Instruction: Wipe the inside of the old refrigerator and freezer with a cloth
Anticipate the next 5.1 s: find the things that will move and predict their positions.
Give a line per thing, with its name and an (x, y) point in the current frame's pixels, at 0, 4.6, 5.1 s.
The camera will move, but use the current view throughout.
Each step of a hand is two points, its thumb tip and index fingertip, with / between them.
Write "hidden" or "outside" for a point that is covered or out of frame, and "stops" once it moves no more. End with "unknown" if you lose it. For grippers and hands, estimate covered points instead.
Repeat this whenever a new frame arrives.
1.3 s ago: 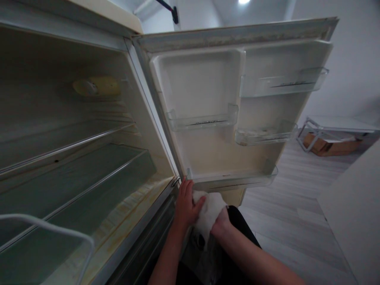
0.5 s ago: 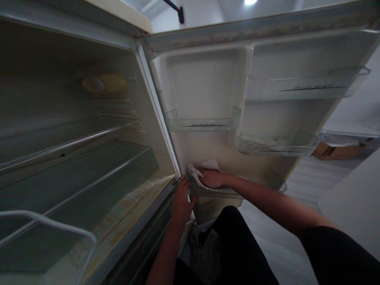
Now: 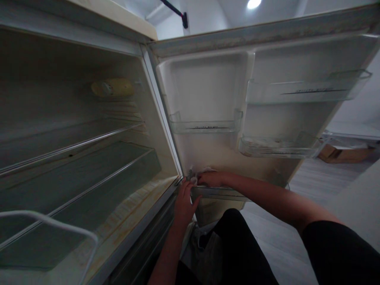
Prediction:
left hand: (199, 195)/(194, 185) (118, 280)/(90, 274) unknown

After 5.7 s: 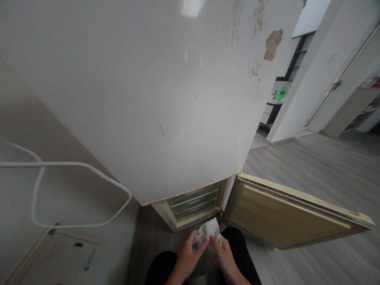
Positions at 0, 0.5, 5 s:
white cleaning cloth: (208, 235) (223, 258) (180, 210)
white plastic freezer drawer: (194, 197) (194, 197) (205, 211)
left hand: (204, 241)/(201, 233) (214, 252)/(213, 264) (189, 230)/(181, 220)
right hand: (212, 236)/(206, 236) (226, 255)/(220, 255) (180, 220)/(178, 202)

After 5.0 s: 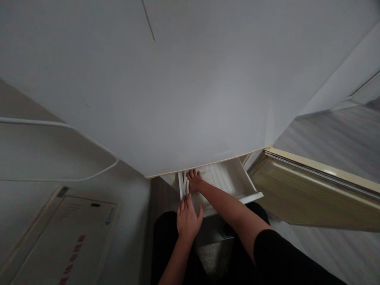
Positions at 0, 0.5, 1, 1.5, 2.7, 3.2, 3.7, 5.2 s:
white cleaning cloth: (190, 181) (198, 181) (205, 181) (200, 179) (206, 185) (212, 184) hidden hidden
left hand: (201, 204)/(191, 193) (201, 205)/(193, 194) (202, 205)/(198, 201) (202, 206)/(198, 202) (201, 206)/(197, 203) (200, 205)/(197, 202) (199, 205)/(192, 196) (193, 208)/(185, 196)

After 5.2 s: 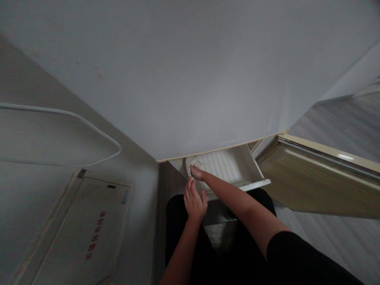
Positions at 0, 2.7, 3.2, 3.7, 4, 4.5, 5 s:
white cleaning cloth: hidden (237, 161) (231, 170) (224, 181) (218, 190) (201, 197) (257, 181)
left hand: (201, 191)/(193, 180) (208, 189)/(195, 178) (214, 199)/(203, 197) (208, 199)/(191, 186) (205, 199)/(189, 187) (200, 199)/(189, 187) (204, 199)/(192, 187)

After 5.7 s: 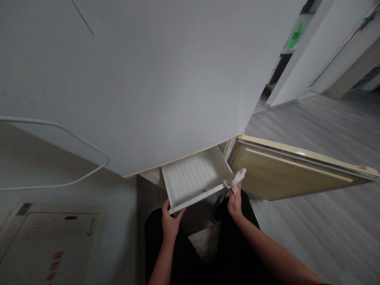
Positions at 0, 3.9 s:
white cleaning cloth: (236, 180) (165, 180)
white plastic freezer drawer: (197, 180) (194, 161)
left hand: (183, 208)/(169, 200) (198, 190)/(197, 191)
right hand: (231, 190)/(236, 179) (172, 170)/(166, 171)

